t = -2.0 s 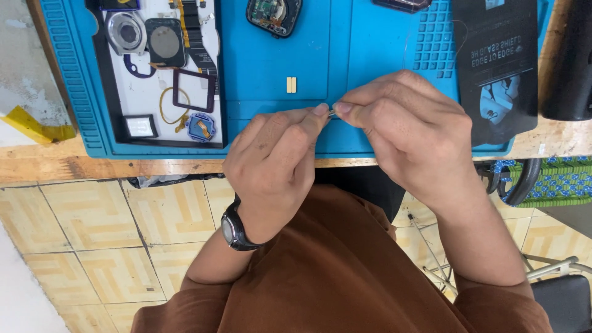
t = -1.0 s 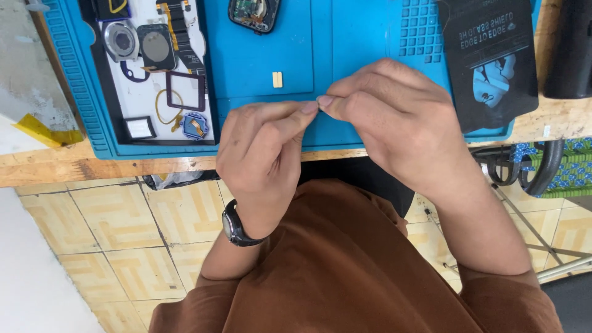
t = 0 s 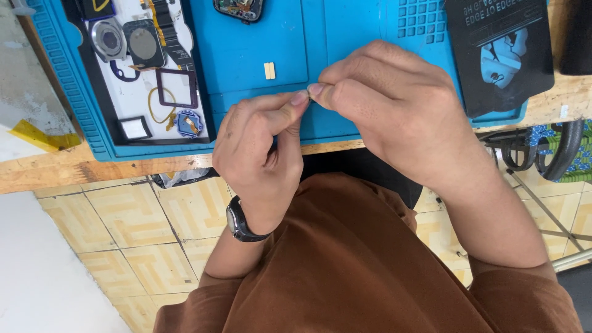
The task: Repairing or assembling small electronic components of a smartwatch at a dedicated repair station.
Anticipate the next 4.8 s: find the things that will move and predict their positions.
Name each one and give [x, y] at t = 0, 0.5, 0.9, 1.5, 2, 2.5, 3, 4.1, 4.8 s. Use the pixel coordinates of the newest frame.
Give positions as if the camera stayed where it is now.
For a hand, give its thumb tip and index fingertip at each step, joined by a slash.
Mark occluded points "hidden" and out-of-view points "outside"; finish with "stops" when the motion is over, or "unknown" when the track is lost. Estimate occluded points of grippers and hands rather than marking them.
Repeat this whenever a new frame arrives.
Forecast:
thin metal razor blade: [310, 95] [310, 95] [313, 95] [314, 94] [313, 93] [314, 91] [315, 94] [307, 89] [347, 48]
left hand: [295, 96]/[305, 105] [297, 97]/[304, 107] [302, 96]/[306, 104] [303, 97]/[306, 110] [304, 98]/[306, 107] [304, 95]/[307, 107] [303, 96]/[306, 108] [293, 101]/[301, 93] [322, 121]/[282, 103]
right hand: [320, 86]/[323, 98] [319, 87]/[328, 99] [320, 91]/[331, 99] [325, 89]/[328, 98] [326, 86]/[329, 97] [328, 82]/[332, 97] [325, 85]/[329, 96] [316, 79]/[311, 80] [369, 44]/[366, 38]

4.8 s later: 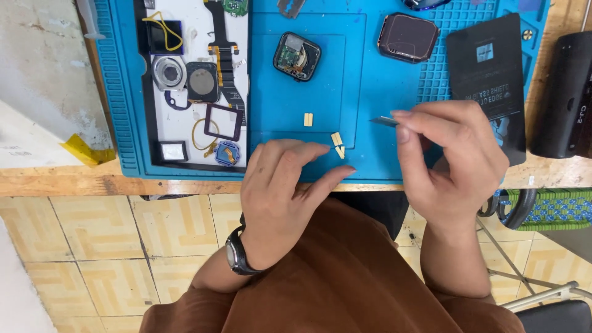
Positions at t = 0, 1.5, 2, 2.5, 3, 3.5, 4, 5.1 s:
thin metal razor blade: [385, 121] [485, 152] [511, 173] [494, 171] [480, 167] [472, 169] [383, 159] [342, 148]
small beige adhesive strip: [337, 139] [337, 139] [337, 139] [336, 148] [336, 152] hidden hidden [341, 145]
left hand: [353, 170]/[323, 153] [193, 202]/[186, 208] [349, 177]/[339, 140] [353, 165]/[347, 152] [349, 169]/[341, 155] [354, 175]/[363, 170] [347, 164]/[359, 157] [333, 152]/[340, 121]
right hand: [403, 122]/[400, 117] [484, 154]/[487, 151] [514, 178]/[503, 167] [496, 167]/[491, 165] [487, 165]/[481, 159] [481, 169]/[475, 162] [394, 157]/[386, 153] [367, 146]/[349, 144]

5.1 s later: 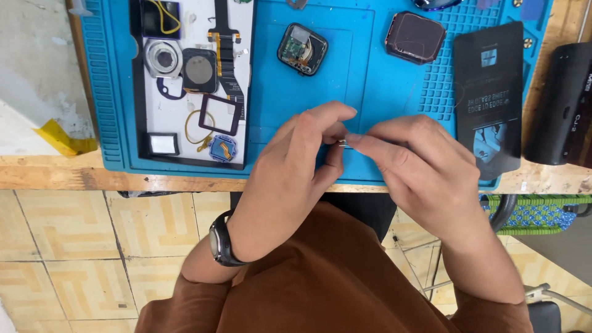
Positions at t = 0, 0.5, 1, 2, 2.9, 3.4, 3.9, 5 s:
left hand: [335, 148]/[347, 116] [336, 141]/[348, 112] [334, 142]/[348, 116] [334, 126]/[345, 101] [331, 125]/[342, 103] [334, 123]/[343, 103] [336, 121]/[343, 100] [338, 135]/[346, 115]
right hand: [372, 143]/[353, 140] [359, 137]/[348, 135] [367, 128]/[355, 135] [355, 150]/[354, 139] [355, 142]/[355, 138] [354, 143]/[355, 140] [356, 151]/[356, 137] [364, 124]/[360, 134]

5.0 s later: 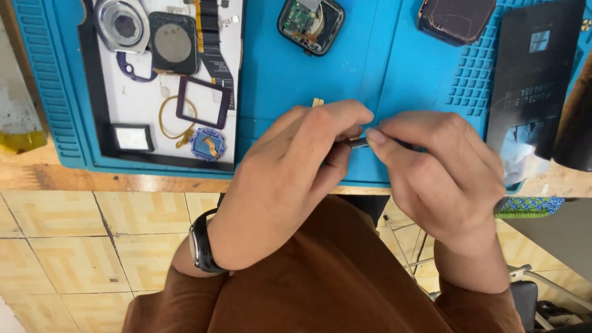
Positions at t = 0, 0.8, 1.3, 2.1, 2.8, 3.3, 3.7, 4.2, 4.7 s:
thin metal razor blade: [359, 142] [371, 150] stops
left hand: [347, 141]/[362, 121] [360, 155]/[367, 152] [360, 146]/[366, 151] [360, 146]/[365, 153] [359, 143]/[363, 150] [357, 144]/[365, 151] stops
right hand: [381, 130]/[376, 142] [389, 134]/[384, 150] [391, 128]/[392, 149] [390, 125]/[390, 151] [388, 125]/[396, 152] [385, 127]/[392, 150] [385, 127]/[392, 150] [383, 127]/[393, 152] [385, 130]/[397, 155]

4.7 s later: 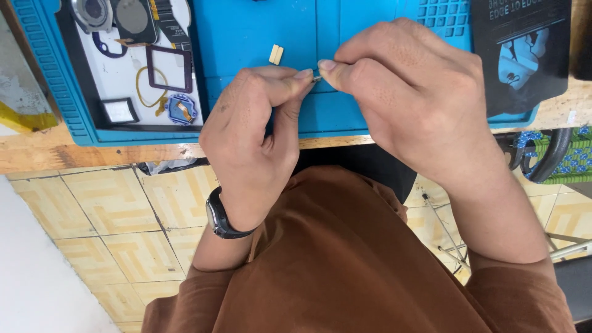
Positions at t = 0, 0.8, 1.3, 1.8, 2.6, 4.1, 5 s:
left hand: [301, 77]/[306, 86] [307, 79]/[320, 77] [316, 77]/[322, 87] [318, 79]/[321, 89] [318, 77]/[318, 91] stops
right hand: [328, 57]/[346, 83] [342, 58]/[354, 82] [342, 51]/[361, 83] [341, 51]/[360, 82] [342, 51]/[358, 84] stops

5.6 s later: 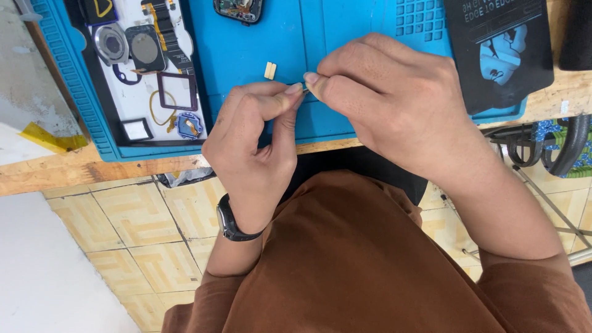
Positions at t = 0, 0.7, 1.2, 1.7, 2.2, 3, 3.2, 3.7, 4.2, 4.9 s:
thin metal razor blade: [307, 89] [308, 90] [302, 92] [307, 91] [306, 90] [303, 94] [330, 73] [360, 53] [461, 27] outside
beige adhesive strip offcut: hidden hidden hidden hidden hidden [304, 99] [304, 99] [306, 98] [263, 228] hidden
left hand: [295, 91]/[297, 103] [294, 91]/[299, 103] [297, 103]/[294, 88] [280, 93]/[298, 100] [282, 94]/[297, 101] [255, 97]/[262, 80] [302, 103]/[268, 100] [302, 102]/[290, 98] [256, 233]/[258, 231] [181, 173]/[183, 169]
right hand: [316, 69]/[328, 89] [316, 68]/[328, 91] [317, 69]/[320, 87] [311, 71]/[318, 87] [309, 71]/[321, 91] [324, 82]/[307, 86] [348, 66]/[337, 67] [375, 47]/[372, 44] [472, 44]/[498, 21] outside

